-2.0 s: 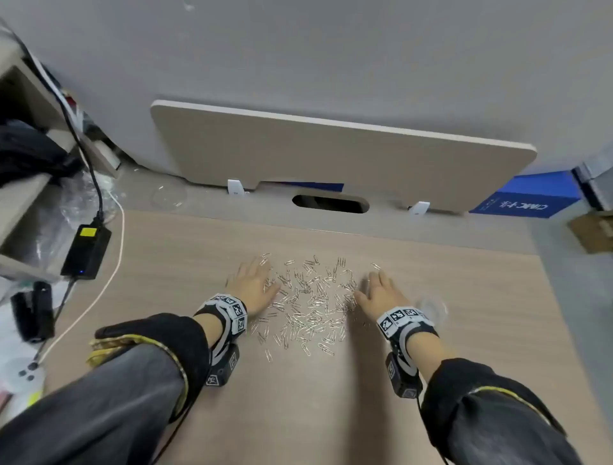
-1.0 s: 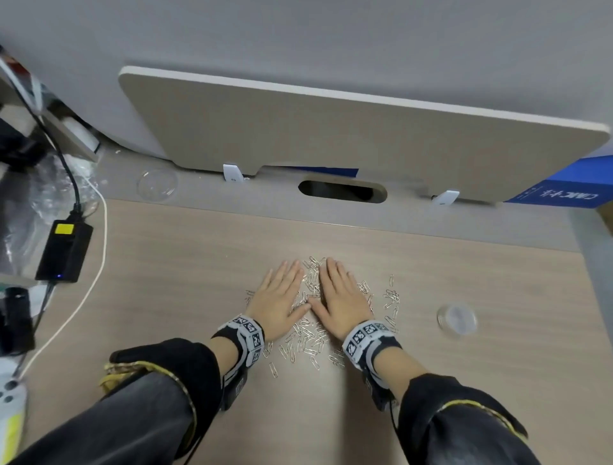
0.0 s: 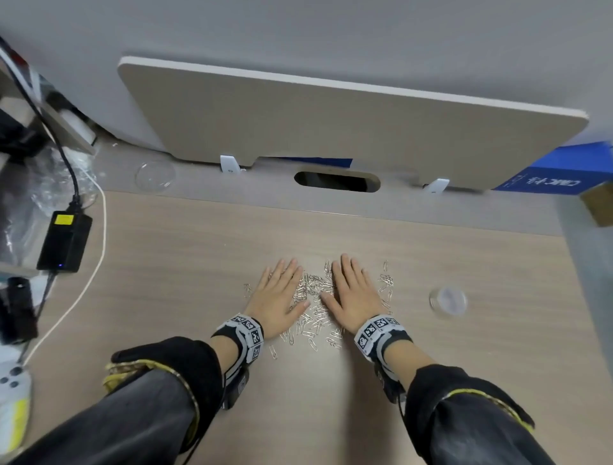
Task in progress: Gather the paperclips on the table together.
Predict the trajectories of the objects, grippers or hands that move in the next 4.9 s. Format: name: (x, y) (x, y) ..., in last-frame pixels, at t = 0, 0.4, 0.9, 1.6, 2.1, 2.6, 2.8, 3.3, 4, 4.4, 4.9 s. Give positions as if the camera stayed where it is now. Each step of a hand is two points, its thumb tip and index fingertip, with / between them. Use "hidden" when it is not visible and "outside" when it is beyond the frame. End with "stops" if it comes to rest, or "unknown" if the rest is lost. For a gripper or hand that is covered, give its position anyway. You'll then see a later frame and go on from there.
pile of silver paperclips: (314, 309) (318, 307) (306, 300) (307, 317) (305, 313) (305, 313) (307, 315) (308, 310) (312, 323) (342, 334) (342, 334)
transparent plastic cup: (447, 302) (447, 302) (447, 302) (447, 302) (447, 302) (447, 302) (447, 302) (447, 302) (447, 302) (447, 302) (406, 292)
round clear plastic lid: (450, 301) (450, 301) (450, 301) (450, 301) (450, 301) (450, 301) (450, 301) (450, 301) (450, 301) (450, 301) (412, 291)
left hand: (308, 301)/(300, 265) (290, 289)/(277, 260) (300, 309)/(288, 274) (270, 329)/(250, 297) (268, 336)/(266, 308) (282, 341)/(288, 331) (271, 366)/(276, 373) (281, 320)/(286, 317) (297, 320)/(304, 284) (351, 297)/(356, 285) (386, 293)/(386, 291)
right hand: (323, 292)/(337, 261) (364, 277)/(383, 255) (312, 304)/(331, 270) (362, 317)/(388, 298) (340, 331)/(349, 305) (332, 327)/(327, 322) (342, 355)/(339, 366) (339, 317)/(332, 313) (314, 314)/(317, 283) (409, 306)/(412, 282) (406, 293)/(418, 280)

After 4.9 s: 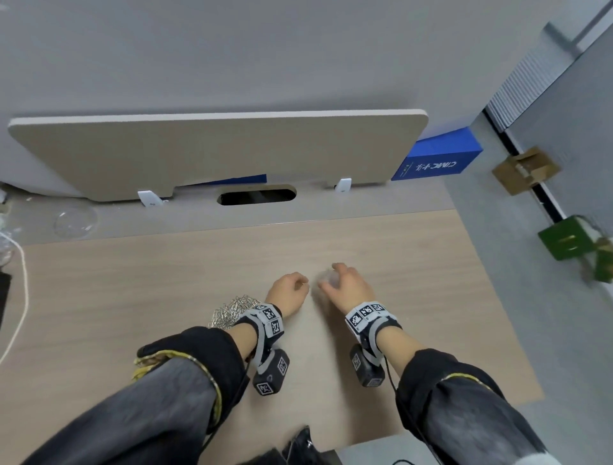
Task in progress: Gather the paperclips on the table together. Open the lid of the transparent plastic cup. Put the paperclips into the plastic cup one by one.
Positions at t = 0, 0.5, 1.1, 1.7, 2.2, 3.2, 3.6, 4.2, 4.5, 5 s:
pile of silver paperclips: (233, 311) (233, 311) (233, 311) (199, 329) (209, 327) (214, 344) (214, 344) (215, 317) (223, 313) (244, 344)
transparent plastic cup: (328, 281) (285, 281) (231, 305) (208, 318) (210, 326) (238, 318) (223, 323) (213, 325) (220, 328) (242, 318)
round clear plastic lid: (329, 278) (287, 277) (299, 294) stops
left hand: (306, 285)/(308, 284) (274, 269)/(288, 285) (218, 292)/(240, 304) (187, 304)/(211, 313) (196, 303)/(214, 313) (228, 301)/(242, 300) (224, 318)/(223, 307) (217, 349)/(212, 317) (221, 353)/(218, 320) (241, 345)/(238, 311)
right hand: (321, 281)/(333, 268) (275, 276)/(284, 272) (293, 304)/(307, 298) (230, 339)/(237, 302) (245, 314)/(246, 308) (230, 313)/(223, 313) (250, 302)/(250, 289) (249, 326)/(246, 314) (254, 320)/(253, 317) (229, 315)/(231, 310)

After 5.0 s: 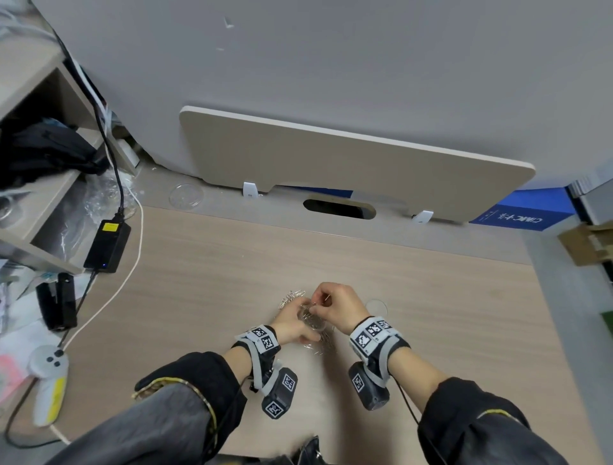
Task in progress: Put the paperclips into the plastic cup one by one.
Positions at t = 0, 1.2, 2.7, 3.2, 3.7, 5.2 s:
pile of silver paperclips: (316, 341) (286, 311) (314, 327) (301, 319) (299, 312) (277, 310)
transparent plastic cup: (312, 317) (260, 314) (287, 314) (276, 310) (279, 312) (251, 312)
left hand: (315, 341)/(315, 309) (272, 336)/(261, 309) (299, 334)/(288, 306) (289, 330)/(279, 304) (292, 333)/(278, 305) (265, 331)/(254, 306)
right hand: (313, 311)/(316, 307) (295, 315)/(290, 304) (341, 308)/(338, 299) (294, 341)/(315, 308) (312, 321)/(311, 318) (285, 317)/(274, 297)

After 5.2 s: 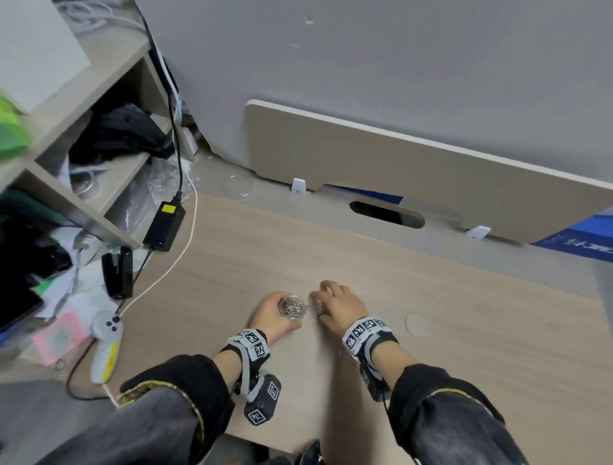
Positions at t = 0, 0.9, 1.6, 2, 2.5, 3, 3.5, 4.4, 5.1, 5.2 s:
pile of silver paperclips: (317, 309) (336, 323) (342, 332) (337, 332) (353, 336) (359, 353) (351, 336) (342, 330) stops
transparent plastic cup: (292, 307) (300, 308) (315, 314) (311, 320) (320, 321) (334, 324) (326, 323) (316, 326) stops
left hand: (304, 329)/(295, 302) (313, 328)/(302, 301) (328, 335)/(316, 306) (323, 340)/(312, 311) (330, 344)/(322, 313) (343, 348)/(340, 318) (336, 347)/(328, 316) (324, 348)/(317, 320) stops
right hand: (325, 317)/(315, 295) (345, 317)/(339, 306) (340, 348)/(348, 315) (350, 333)/(349, 324) (361, 323)/(358, 323) (346, 326)/(339, 320) (353, 363)/(364, 338) (347, 337)/(351, 326) (354, 336)/(353, 331) (355, 337)/(354, 332)

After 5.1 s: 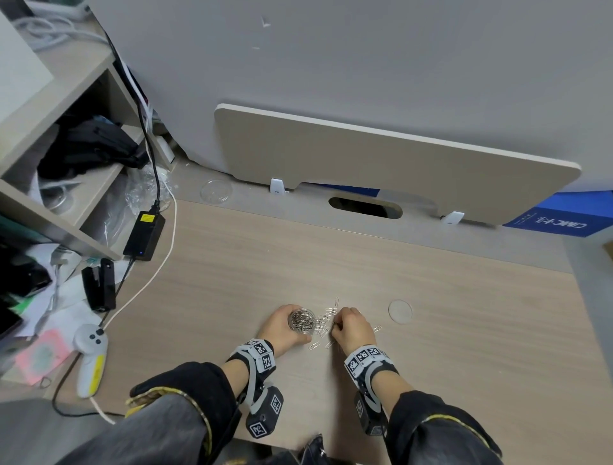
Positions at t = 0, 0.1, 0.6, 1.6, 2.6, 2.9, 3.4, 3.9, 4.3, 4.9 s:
pile of silver paperclips: (326, 323) (327, 324) (337, 332) (337, 332) (319, 314) (314, 316) (317, 317) (324, 317) (330, 317) (322, 316)
transparent plastic cup: (302, 321) (303, 322) (321, 320) (306, 313) (287, 313) (291, 315) (295, 316) (314, 317) (306, 314) (295, 317)
left hand: (312, 342)/(303, 315) (313, 342)/(304, 315) (331, 344)/(324, 314) (316, 335)/(308, 307) (296, 334)/(288, 308) (300, 337)/(291, 310) (303, 336)/(296, 311) (322, 338)/(317, 313) (317, 335)/(309, 307) (304, 336)/(296, 309)
right hand: (339, 327)/(337, 323) (340, 328)/(338, 324) (331, 314)/(332, 312) (360, 344)/(354, 351) (320, 327)/(333, 305) (314, 326)/(325, 308) (335, 314)/(327, 312) (318, 305)/(315, 303) (346, 305)/(345, 301) (315, 334)/(340, 308)

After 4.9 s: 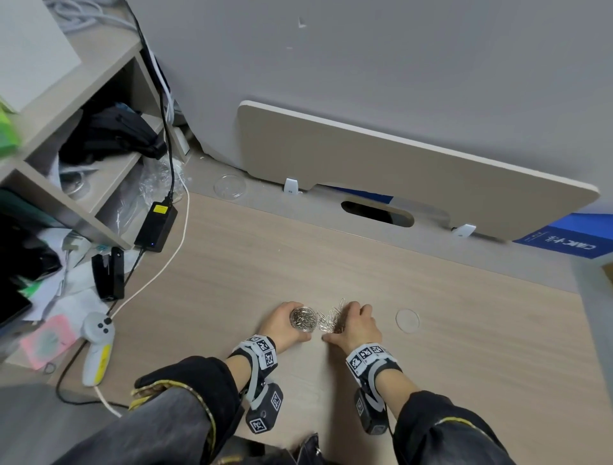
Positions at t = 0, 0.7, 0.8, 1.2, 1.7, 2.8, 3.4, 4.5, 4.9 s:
transparent plastic cup: (304, 319) (303, 318) (304, 319) (316, 318) (320, 322) (301, 311) (301, 310) (320, 317) (302, 314)
left hand: (313, 339)/(304, 311) (313, 339)/(306, 312) (313, 339)/(306, 312) (325, 340)/(319, 312) (329, 343)/(326, 320) (312, 329)/(302, 303) (311, 329)/(301, 302) (329, 337)/(324, 310) (311, 334)/(303, 304)
right hand: (323, 338)/(349, 314) (335, 318)/(334, 317) (335, 318)/(336, 318) (332, 317)/(331, 316) (319, 315)/(318, 315) (316, 331)/(345, 314) (329, 315)/(334, 313) (322, 306)/(327, 303) (327, 343)/(341, 316)

